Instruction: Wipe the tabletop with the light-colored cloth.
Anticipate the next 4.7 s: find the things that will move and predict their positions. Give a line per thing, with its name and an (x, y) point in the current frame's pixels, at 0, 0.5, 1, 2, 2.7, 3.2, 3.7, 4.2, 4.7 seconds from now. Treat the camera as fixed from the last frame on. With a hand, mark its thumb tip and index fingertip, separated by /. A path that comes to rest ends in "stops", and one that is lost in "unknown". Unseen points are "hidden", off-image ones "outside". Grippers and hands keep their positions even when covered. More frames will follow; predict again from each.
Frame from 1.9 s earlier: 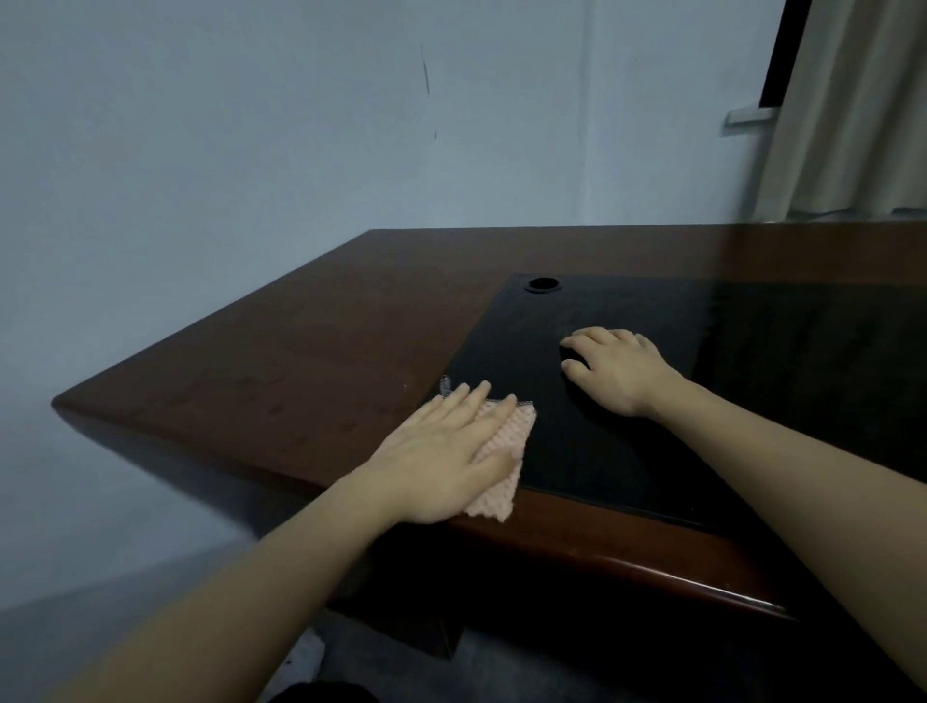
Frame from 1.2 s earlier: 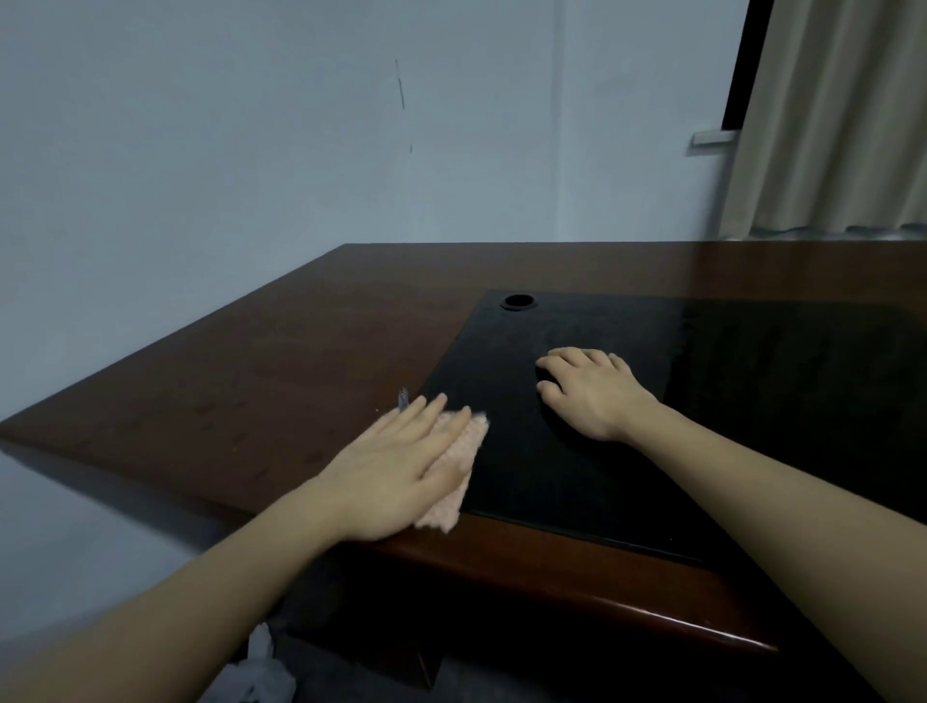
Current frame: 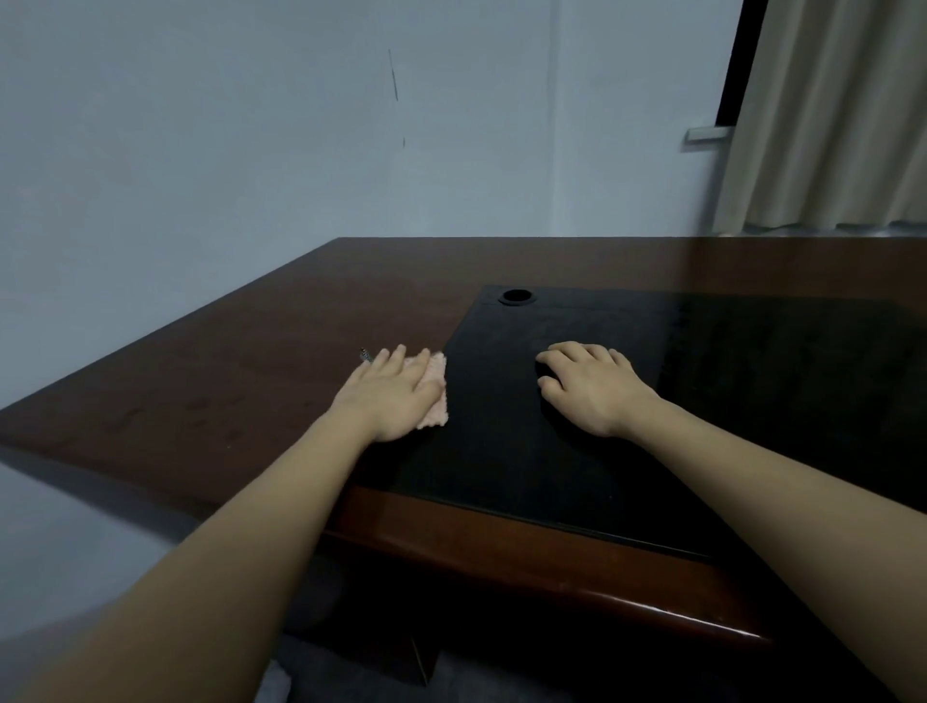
light peach cloth with dark trim: (413, 388) (359, 436) (359, 435) (349, 470) (341, 438) (314, 380) (293, 446) (288, 402) (262, 412)
left hand: (439, 378)/(424, 348) (383, 423)/(388, 378) (381, 419)/(383, 378) (374, 458)/(378, 404) (364, 424)/(366, 380) (337, 367)/(331, 342) (313, 431)/(330, 382) (310, 384)/(306, 355) (290, 395)/(282, 366)
right hand: (543, 374)/(540, 354) (444, 373)/(445, 351) (419, 388)/(421, 368) (420, 388)/(422, 369) (419, 390)/(422, 370) (415, 389)/(422, 372) (367, 354)/(368, 341) stops

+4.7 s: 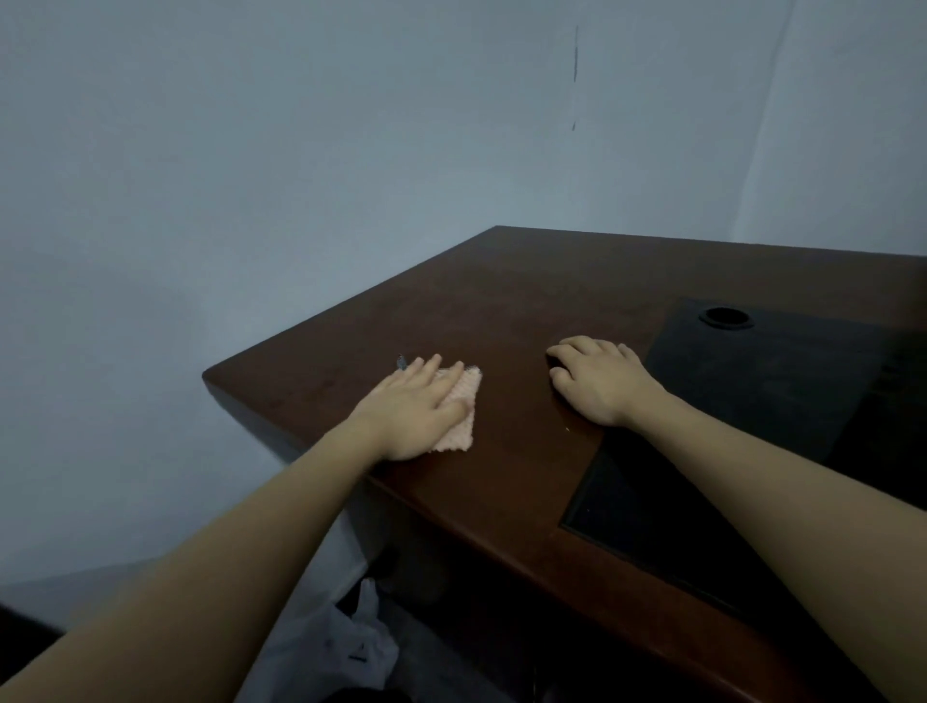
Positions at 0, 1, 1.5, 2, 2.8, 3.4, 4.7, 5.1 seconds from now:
light peach cloth with dark trim: (439, 407) (420, 361) (399, 443) (402, 381) (391, 342) (354, 347) hidden (290, 368)
left hand: (471, 397)/(460, 361) (445, 350)/(432, 327) (430, 431)/(433, 384) (428, 368)/(424, 341) (413, 333)/(405, 313) (377, 341)/(378, 320) unknown
right hand: (552, 362)/(549, 347) (549, 364)/(547, 349) (548, 365)/(547, 350) (519, 356)/(524, 335) (458, 355)/(465, 339) stops

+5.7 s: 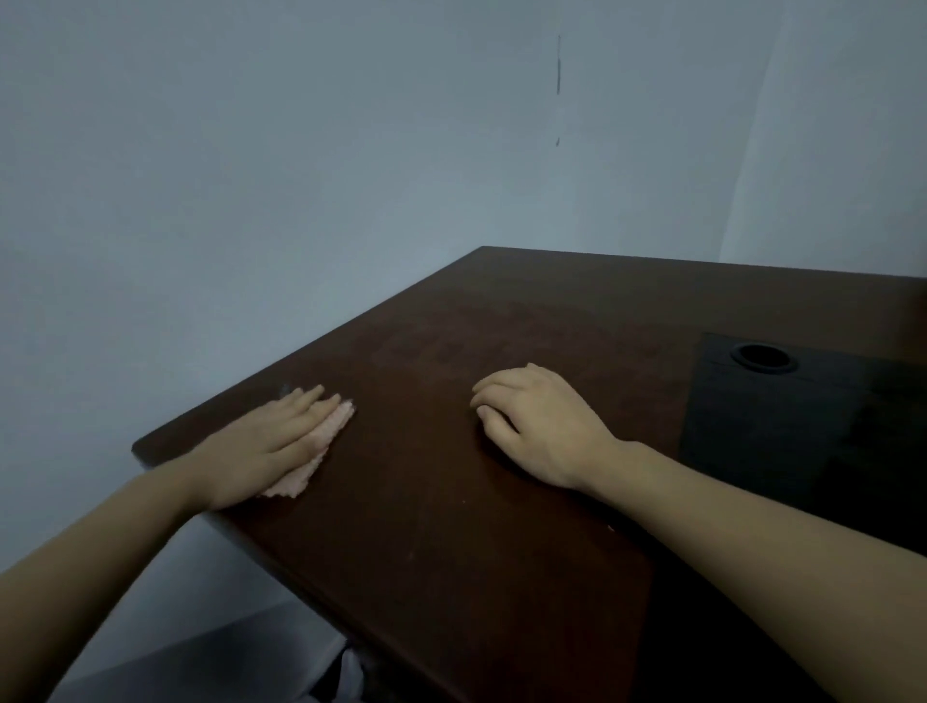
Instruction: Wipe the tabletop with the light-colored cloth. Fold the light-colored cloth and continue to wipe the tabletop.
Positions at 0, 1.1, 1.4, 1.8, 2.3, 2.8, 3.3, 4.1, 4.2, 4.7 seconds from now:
light peach cloth with dark trim: (293, 444) (847, 540) outside outside outside outside outside outside outside outside
left hand: (322, 434)/(349, 392) (908, 540)/(884, 461) outside outside outside outside outside outside outside outside
right hand: (478, 404)/(468, 407) outside outside outside outside outside outside outside outside outside

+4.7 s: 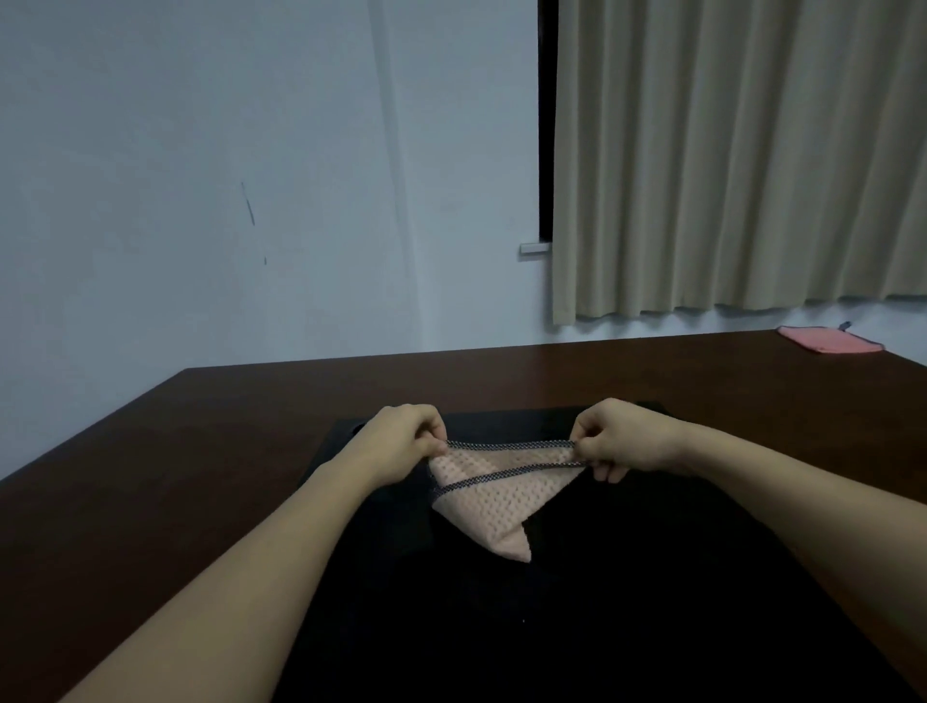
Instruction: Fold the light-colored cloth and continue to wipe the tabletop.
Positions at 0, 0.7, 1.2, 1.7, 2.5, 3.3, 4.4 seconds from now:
light peach cloth with dark trim: (500, 490) (492, 358) (497, 339) (501, 357) (536, 500) (528, 528) (512, 510)
left hand: (441, 445)/(441, 446) (407, 267)/(412, 269) (406, 260)/(414, 259) (419, 283)/(429, 284) (430, 485)/(439, 488) (438, 491)/(444, 497) (438, 476)/(438, 479)
right hand: (579, 450)/(577, 459) (586, 264)/(577, 269) (575, 237)/(573, 244) (587, 273)/(583, 280) (637, 468)/(639, 481) (600, 477)/(604, 485) (563, 463)/(563, 462)

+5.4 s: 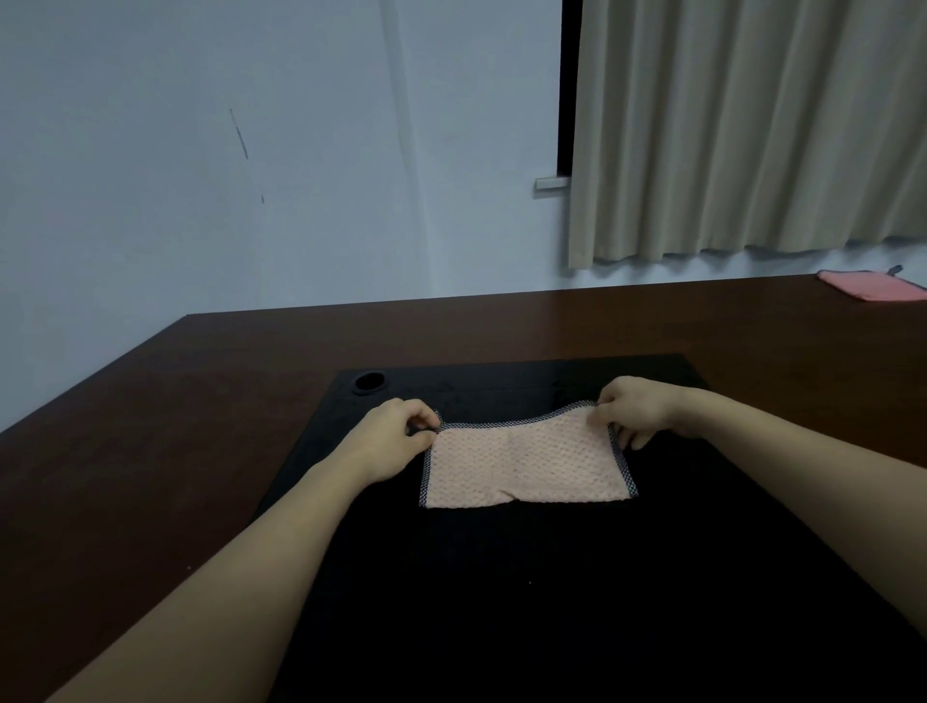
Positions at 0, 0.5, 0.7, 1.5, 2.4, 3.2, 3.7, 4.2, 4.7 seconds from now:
light peach cloth with dark trim: (524, 458) (504, 459) (479, 459) (483, 460) (471, 455) (488, 458) (635, 402) (697, 352) (760, 333)
left hand: (434, 435)/(439, 429) (392, 440)/(397, 436) (361, 443)/(368, 439) (446, 455)/(441, 460) (428, 433)/(416, 443) (433, 427)/(428, 429) (544, 394)/(539, 378) (622, 319)/(621, 320) (688, 291)/(680, 289)
right hand: (591, 415)/(597, 424) (552, 397)/(549, 412) (485, 383)/(486, 409) (521, 410)/(517, 409) (492, 409)/(495, 412) (455, 468)/(450, 430) (604, 400)/(595, 372) (666, 350)/(666, 333) (728, 312)/(748, 307)

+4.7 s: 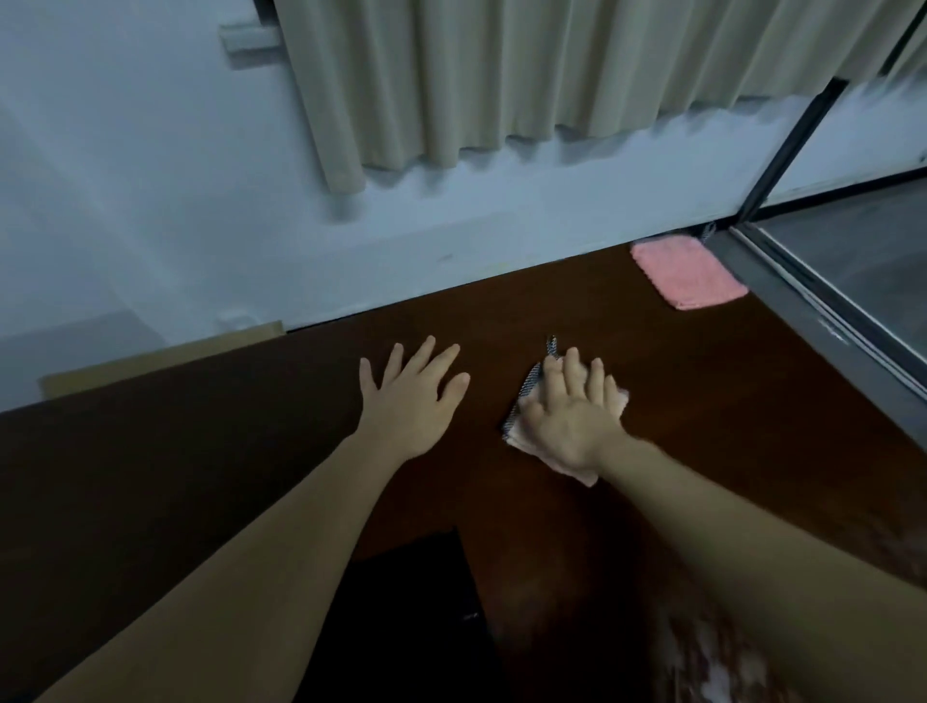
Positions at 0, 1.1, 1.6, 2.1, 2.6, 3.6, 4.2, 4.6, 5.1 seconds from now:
light peach cloth with dark trim: (565, 419) (597, 284) (605, 307) (579, 362) (543, 354) (479, 321) (474, 337) (459, 340) (462, 315)
left hand: (465, 370)/(458, 341) (453, 340)/(443, 304) (454, 340)/(442, 304) (454, 341)/(442, 304) (449, 341)/(436, 303) (332, 373)/(322, 335) stops
right hand: (523, 393)/(550, 356) (557, 284)/(568, 250) (567, 308)/(566, 271) (541, 378)/(528, 330) (498, 364)/(495, 316) (435, 331)/(441, 288) (426, 347)/(430, 302) (413, 349)/(419, 304) (417, 323)/(425, 282)

